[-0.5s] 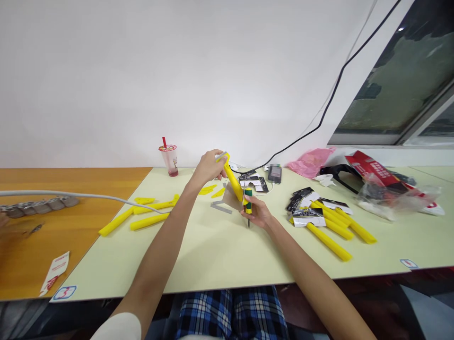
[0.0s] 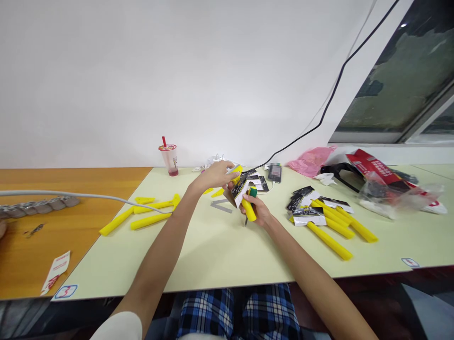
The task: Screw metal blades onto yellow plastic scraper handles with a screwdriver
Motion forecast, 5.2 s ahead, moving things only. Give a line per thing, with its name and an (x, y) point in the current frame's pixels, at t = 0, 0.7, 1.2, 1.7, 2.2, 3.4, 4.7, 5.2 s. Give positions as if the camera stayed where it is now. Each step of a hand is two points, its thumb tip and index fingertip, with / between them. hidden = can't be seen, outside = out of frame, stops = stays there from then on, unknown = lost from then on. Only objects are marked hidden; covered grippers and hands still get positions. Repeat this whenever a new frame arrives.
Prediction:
yellow scraper handle: (246, 203) (244, 197) (244, 197) (245, 200) (244, 202) (243, 201) (242, 199) (247, 188)
black and white cardboard sleeve: (238, 189) (241, 167) (239, 166) (236, 173) (241, 174) (238, 173) (233, 177) (249, 186)
left hand: (241, 175)/(238, 172) (247, 174)/(240, 161) (236, 171)/(241, 157) (234, 175)/(240, 174) (238, 161)/(242, 163) (235, 177)/(240, 164) (233, 176)/(237, 172) (253, 178)/(260, 167)
right hand: (243, 195)/(241, 197) (244, 193)/(241, 191) (245, 195)/(239, 191) (247, 204)/(240, 197) (244, 201)/(242, 193) (241, 201)/(241, 193) stops

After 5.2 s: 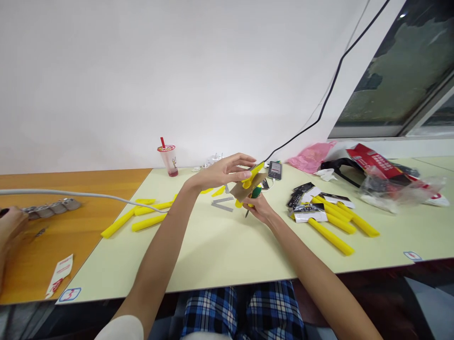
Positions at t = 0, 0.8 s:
yellow scraper handle: (247, 186) (246, 202)
black and white cardboard sleeve: (248, 184) (225, 181)
left hand: (252, 176)/(258, 165) (231, 176)/(235, 159)

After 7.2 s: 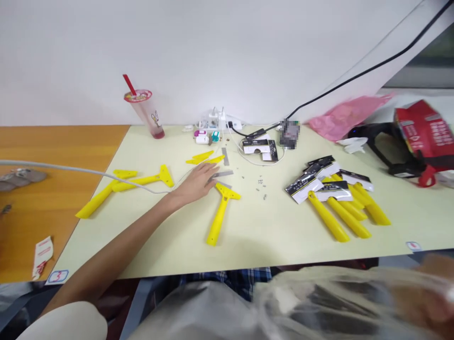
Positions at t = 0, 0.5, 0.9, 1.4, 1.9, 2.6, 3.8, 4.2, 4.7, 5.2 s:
yellow scraper handle: (220, 212) (220, 212) (220, 212) (220, 212) (211, 223) (212, 231) (248, 173) (249, 175) (248, 186) (257, 196)
green and yellow screwdriver: hidden hidden hidden (243, 192) (233, 188) (213, 208) (258, 172) (258, 175) (255, 180) (267, 175)
metal scraper blade: (222, 184) (222, 184) (222, 184) (211, 174) (206, 172) (228, 107) hidden hidden (307, 80) (283, 131)
left hand: (217, 180)/(221, 170) (220, 179)/(221, 172) (212, 175)/(213, 171) (214, 176)/(211, 175) (214, 175)/(209, 175) (223, 152)/(222, 156) (231, 131)/(239, 115) (233, 134)/(247, 123) (243, 146)/(247, 145) (251, 160)/(253, 158)

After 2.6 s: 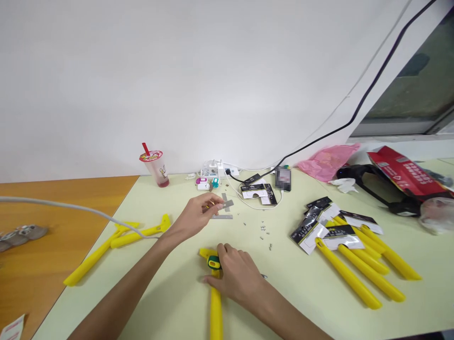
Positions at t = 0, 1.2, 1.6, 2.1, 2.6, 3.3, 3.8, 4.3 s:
yellow scraper handle: (216, 297) (250, 222) (251, 225) (250, 237) (261, 250) (272, 237) (275, 247) (276, 253)
green and yellow screwdriver: (216, 263) (259, 222) (259, 225) (257, 231) (268, 225) (291, 225) (282, 220) (268, 224)
metal scraper blade: (224, 205) (259, 160) (273, 167) (271, 191) (266, 211) (288, 214) (274, 215) (262, 228)
left hand: (224, 204)/(223, 206) (230, 187)/(235, 175) (232, 190)/(242, 181) (241, 199)/(245, 196) (250, 211)/(253, 208) (231, 193)/(233, 193) (225, 217)/(222, 213) (222, 216)/(217, 215)
right hand: (203, 280)/(219, 260) (240, 218)/(247, 221) (240, 221)/(242, 221) (239, 230)/(239, 225) (250, 216)/(248, 238) (270, 208)/(266, 224) (266, 207)/(263, 226) (254, 213)/(252, 229)

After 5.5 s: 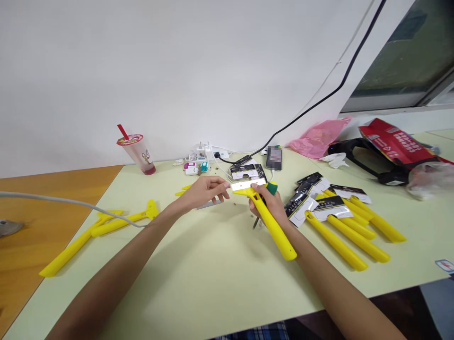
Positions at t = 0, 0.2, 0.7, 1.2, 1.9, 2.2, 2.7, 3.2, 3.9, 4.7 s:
yellow scraper handle: (270, 222) (278, 215) (277, 213) (272, 219) (263, 227) (260, 229) (259, 227) (258, 229) (253, 235) (251, 235)
green and yellow screwdriver: (269, 194) (279, 189) (274, 189) (266, 194) (255, 201) (253, 200) (254, 200) (254, 201) (248, 204) (248, 205)
metal scraper blade: (248, 184) (257, 177) (254, 178) (249, 184) (243, 193) (242, 193) (237, 194) (244, 190) (224, 192) (234, 196)
yellow plastic clamp plate: (194, 192) (191, 192) (201, 198) (218, 182) (234, 191) (233, 186) (235, 190) (235, 190) (232, 183) (233, 197)
left hand: (233, 187)/(231, 193) (231, 199)/(228, 199) (211, 195)/(203, 194) (223, 181)/(223, 176) (228, 196)/(241, 200) (236, 195)/(236, 195) (237, 194)/(237, 190) (238, 189)/(234, 192) (233, 181)/(228, 181) (233, 194)/(237, 196)
right hand: (250, 183)/(251, 198) (262, 174)/(261, 189) (258, 176)/(256, 188) unknown

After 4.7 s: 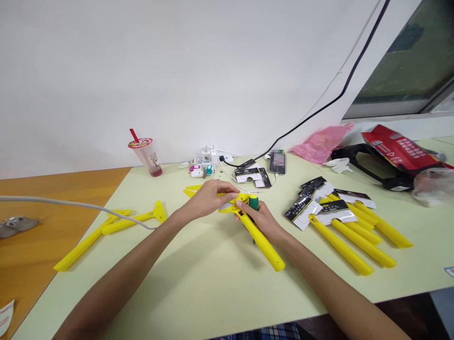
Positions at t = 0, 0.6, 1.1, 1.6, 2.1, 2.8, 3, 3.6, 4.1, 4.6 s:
green and yellow screwdriver: (253, 206) (256, 205) (258, 204) (258, 204) (256, 205) (252, 206) (253, 205) (259, 208) (259, 207) (265, 206)
yellow plastic clamp plate: (240, 197) (238, 195) (238, 188) (238, 190) (238, 198) (239, 200) (241, 198) stops
left hand: (239, 195)/(243, 197) (240, 196)/(237, 195) (240, 191)/(231, 191) (243, 189)/(235, 192) (243, 195)/(235, 199) (240, 201)/(240, 195) (242, 198)/(243, 197) (240, 196)/(249, 190) stops

